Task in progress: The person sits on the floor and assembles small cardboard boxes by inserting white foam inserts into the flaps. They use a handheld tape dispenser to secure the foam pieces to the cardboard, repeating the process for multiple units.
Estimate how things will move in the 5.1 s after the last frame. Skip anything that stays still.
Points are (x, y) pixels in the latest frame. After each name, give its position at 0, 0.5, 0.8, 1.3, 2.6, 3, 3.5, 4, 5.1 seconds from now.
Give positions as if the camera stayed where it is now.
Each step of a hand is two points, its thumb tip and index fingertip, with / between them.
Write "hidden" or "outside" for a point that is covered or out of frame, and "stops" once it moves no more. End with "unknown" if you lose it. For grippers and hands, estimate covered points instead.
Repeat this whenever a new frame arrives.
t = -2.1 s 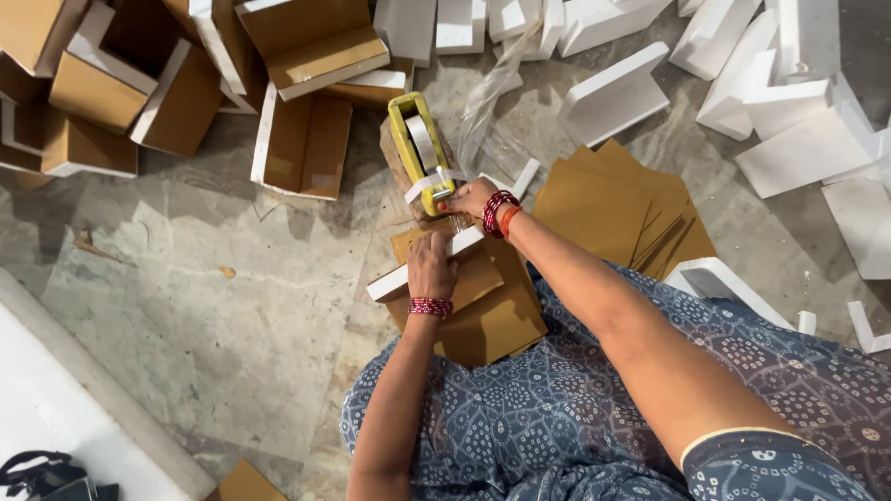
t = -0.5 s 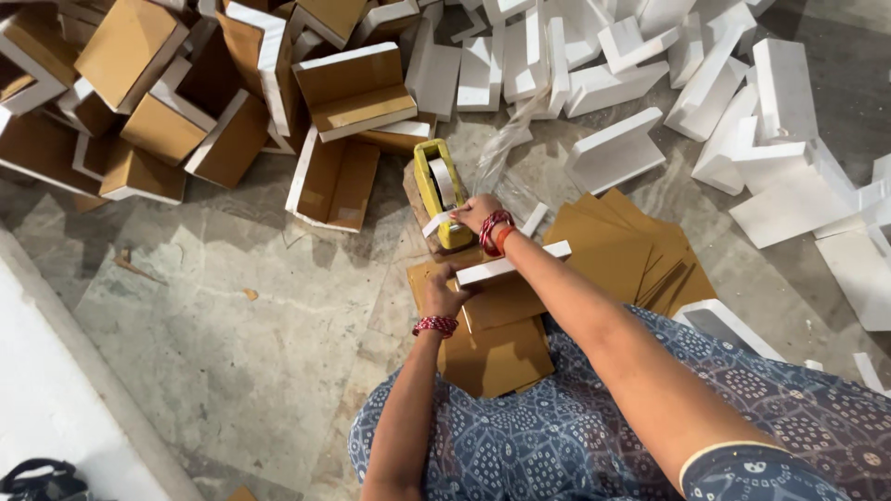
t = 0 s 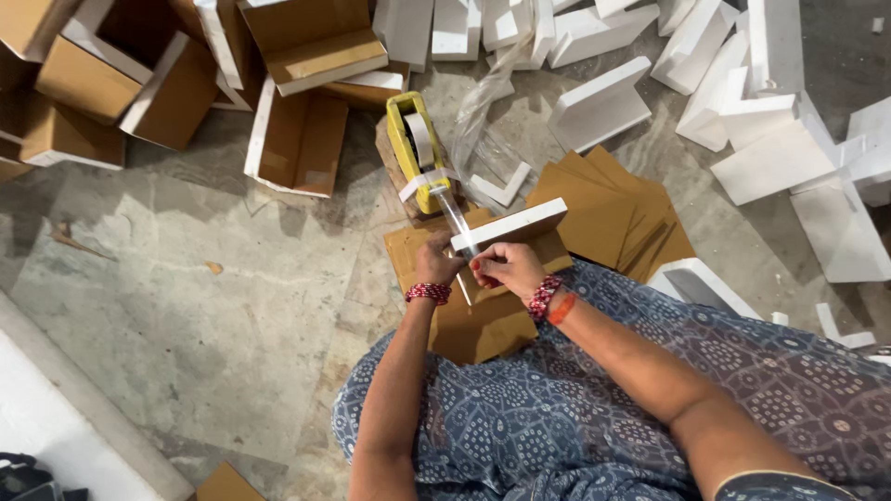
cardboard-covered foam corner piece: (512, 248) (506, 254) (498, 252) (494, 255) (479, 298) hidden hidden hidden hidden
white L-shaped foam piece: (601, 104) (601, 104) (601, 104) (601, 104) (601, 104) (601, 104) (607, 110) hidden (493, 297)
brown cardboard outer sheet: hidden hidden hidden hidden hidden (491, 282) (491, 282) (491, 282) (470, 246)
left hand: (465, 253)/(459, 235) (460, 271)/(458, 237) (458, 259)/(451, 240) (437, 257)/(441, 255) (445, 318)/(439, 267) (445, 310)/(429, 254) (453, 317)/(441, 259) (462, 314)/(451, 254) (434, 246)/(427, 236)
right hand: (477, 263)/(477, 266) (478, 269)/(471, 268) (473, 269)/(471, 259) (438, 205)/(440, 211) (427, 180)/(422, 179) (533, 67)/(529, 57) (597, 108)/(577, 88) unknown

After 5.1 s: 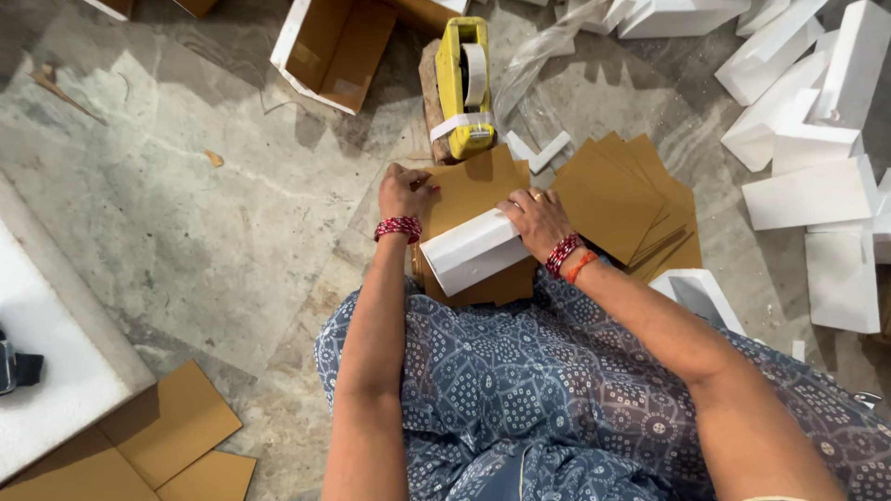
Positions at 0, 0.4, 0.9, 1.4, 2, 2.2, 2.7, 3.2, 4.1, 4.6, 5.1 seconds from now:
white L-shaped foam piece: (476, 250) (482, 253) (473, 236) (492, 223) (495, 227) (496, 224) (490, 204) (493, 201) (462, 200) (434, 198) (446, 197)
brown cardboard inner sheet: (607, 202) (607, 202) (607, 202) (607, 202) (596, 200) (594, 197) (493, 243) (489, 242) (473, 233) (463, 233) (473, 225)
left hand: (429, 186)/(425, 174) (434, 183)/(428, 171) (460, 211)/(445, 204) (455, 226)/(458, 198) (459, 227)/(464, 196) (459, 226)/(465, 194) (460, 222)/(459, 190) (453, 214)/(460, 201) (420, 222)/(425, 191) (467, 200)/(471, 176) (471, 200)/(474, 179)
right hand: (519, 216)/(502, 210) (522, 217)/(510, 205) (517, 189)/(503, 164) (561, 182)/(577, 148) (599, 224)/(604, 176) (614, 211)/(625, 189) (510, 228)/(509, 230) (488, 219)/(484, 211) (505, 203)/(495, 179) (484, 198)/(478, 177) (463, 117)/(473, 128)

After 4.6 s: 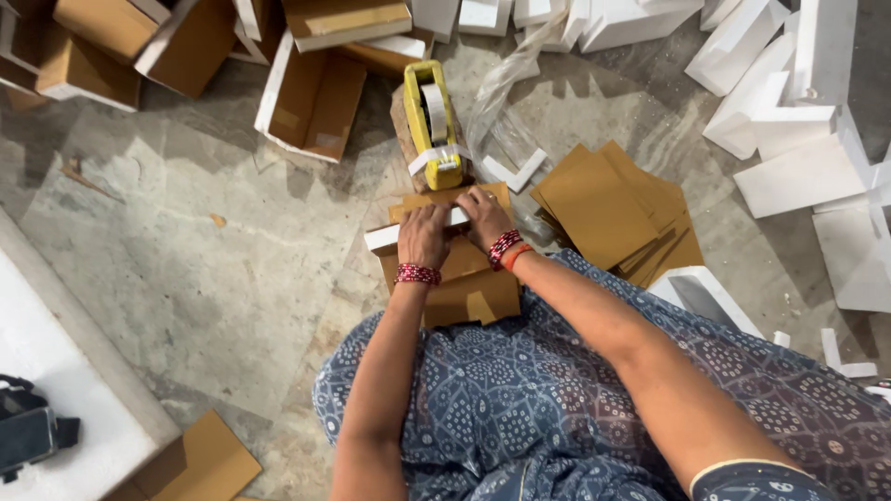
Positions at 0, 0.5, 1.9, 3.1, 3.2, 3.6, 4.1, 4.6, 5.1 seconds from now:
white L-shaped foam piece: (418, 231) (426, 229) (432, 228) (432, 227) (428, 235) (431, 233) (477, 213) (502, 212) (510, 216)
brown cardboard inner sheet: (448, 260) (453, 252) (457, 258) (466, 247) (460, 256) (465, 258) (487, 247) (492, 252) (527, 245)
left hand: (446, 228)/(446, 206) (449, 228)/(449, 208) (449, 230)/(453, 207) (451, 232)/(453, 209) (451, 233)/(452, 211) (457, 239)/(454, 216) (445, 235)/(432, 213) (466, 232)/(453, 209) (462, 236)/(465, 210)
right hand: (468, 222)/(458, 203) (434, 150)/(447, 158) (474, 240)/(479, 242) (454, 207)/(460, 206) (459, 211)/(466, 205) (472, 220)/(463, 203) (475, 181)/(476, 165) (459, 195)/(466, 200) (475, 243)/(471, 242)

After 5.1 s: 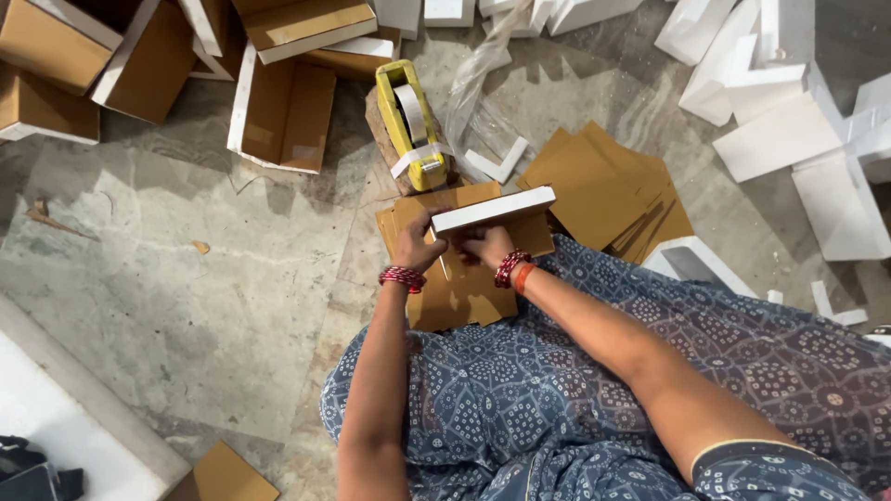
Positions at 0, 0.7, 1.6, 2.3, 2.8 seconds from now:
white L-shaped foam piece: (493, 212) (485, 209) (489, 205) (430, 215) (409, 231)
brown cardboard inner sheet: (512, 239) (487, 244) (481, 243) (453, 253) (440, 252)
left hand: (447, 238)/(447, 211) (427, 227)/(430, 221) (458, 228)/(441, 214) (428, 233)/(420, 197) (425, 229)/(429, 206)
right hand: (461, 242)/(457, 241) (431, 176)/(442, 178) (446, 210)/(450, 186) (478, 247)/(484, 242) (414, 150)/(425, 157)

